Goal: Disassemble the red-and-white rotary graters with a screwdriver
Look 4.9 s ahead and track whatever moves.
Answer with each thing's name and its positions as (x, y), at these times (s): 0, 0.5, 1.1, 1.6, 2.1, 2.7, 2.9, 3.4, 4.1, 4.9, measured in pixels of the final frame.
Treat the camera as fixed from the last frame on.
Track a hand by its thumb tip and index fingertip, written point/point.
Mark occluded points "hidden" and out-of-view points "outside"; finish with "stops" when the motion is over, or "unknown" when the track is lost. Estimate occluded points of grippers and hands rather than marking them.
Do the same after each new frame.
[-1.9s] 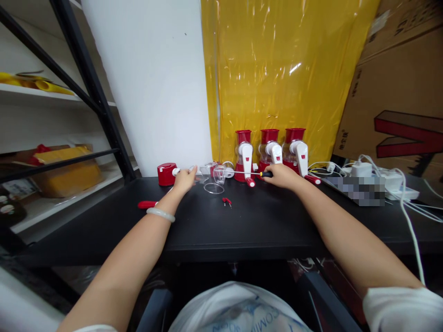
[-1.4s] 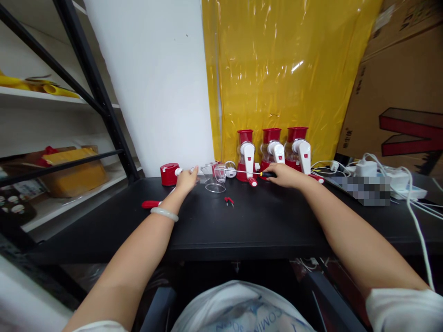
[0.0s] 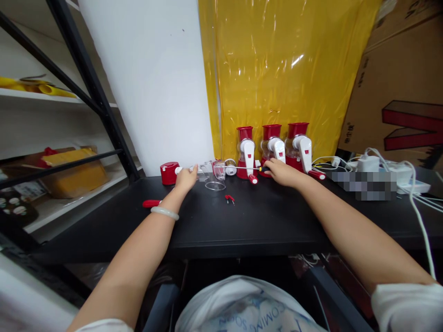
right hand: (265, 171)/(265, 171) (265, 175)/(266, 169) (264, 173)/(265, 170) (263, 174)/(265, 168) (268, 170)/(264, 167) (264, 168)/(265, 169) (266, 167)/(264, 167) (265, 171)/(263, 164) (273, 151)/(277, 154) (272, 155)/(276, 154)

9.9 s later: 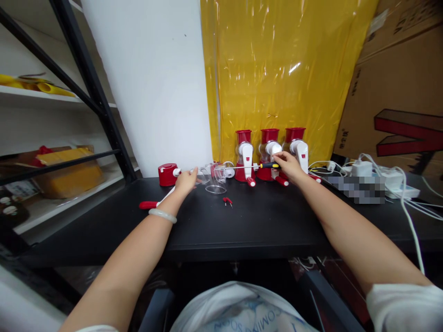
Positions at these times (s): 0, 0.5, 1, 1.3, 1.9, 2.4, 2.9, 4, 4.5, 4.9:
right hand: (271, 156)/(274, 157) (275, 158)/(280, 149) (273, 154)/(274, 163) (272, 156)/(277, 154) (273, 154)/(276, 163) (276, 157)/(279, 153) (274, 156)/(277, 155) (274, 157)/(278, 151) (278, 150)/(277, 156) (273, 154)/(276, 156)

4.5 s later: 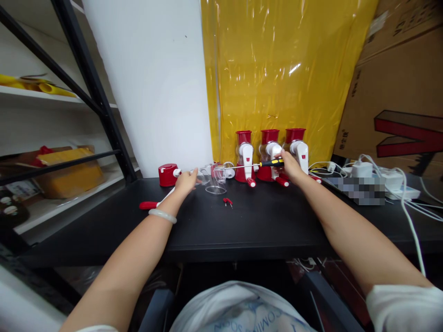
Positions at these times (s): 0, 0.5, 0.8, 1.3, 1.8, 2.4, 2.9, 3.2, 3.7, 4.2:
right hand: (279, 150)/(277, 157) (273, 155)/(276, 157) (274, 159)/(277, 152) (275, 153)/(277, 157) (274, 158)/(277, 152) (272, 156)/(274, 162) (271, 163)/(275, 153) (273, 156)/(275, 157) stops

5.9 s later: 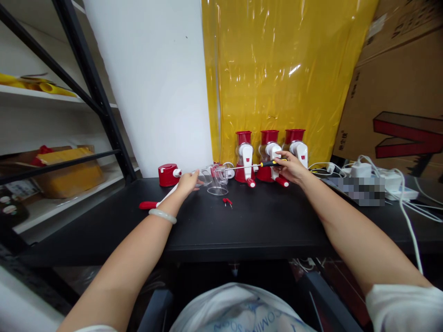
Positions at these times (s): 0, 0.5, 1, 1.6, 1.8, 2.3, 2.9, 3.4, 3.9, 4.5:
right hand: (274, 160)/(278, 154) (273, 156)/(278, 157) (272, 160)/(276, 155) (273, 155)/(274, 162) (272, 157)/(275, 158) (273, 160)/(277, 153) (273, 159)/(275, 157) (275, 154)/(276, 159) (274, 159)/(277, 153) (276, 162)/(278, 152)

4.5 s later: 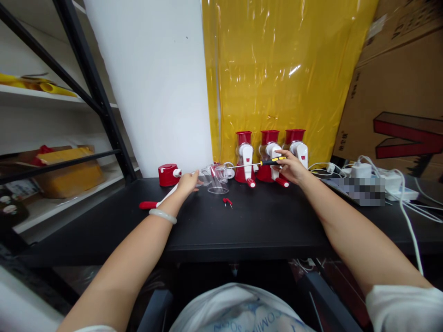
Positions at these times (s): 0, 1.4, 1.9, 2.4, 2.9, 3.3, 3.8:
right hand: (276, 162)/(278, 152) (276, 154)/(278, 158) (273, 158)/(277, 154) (276, 156)/(279, 155) (274, 160)/(277, 157) (274, 155)/(276, 162) (274, 162)/(276, 158)

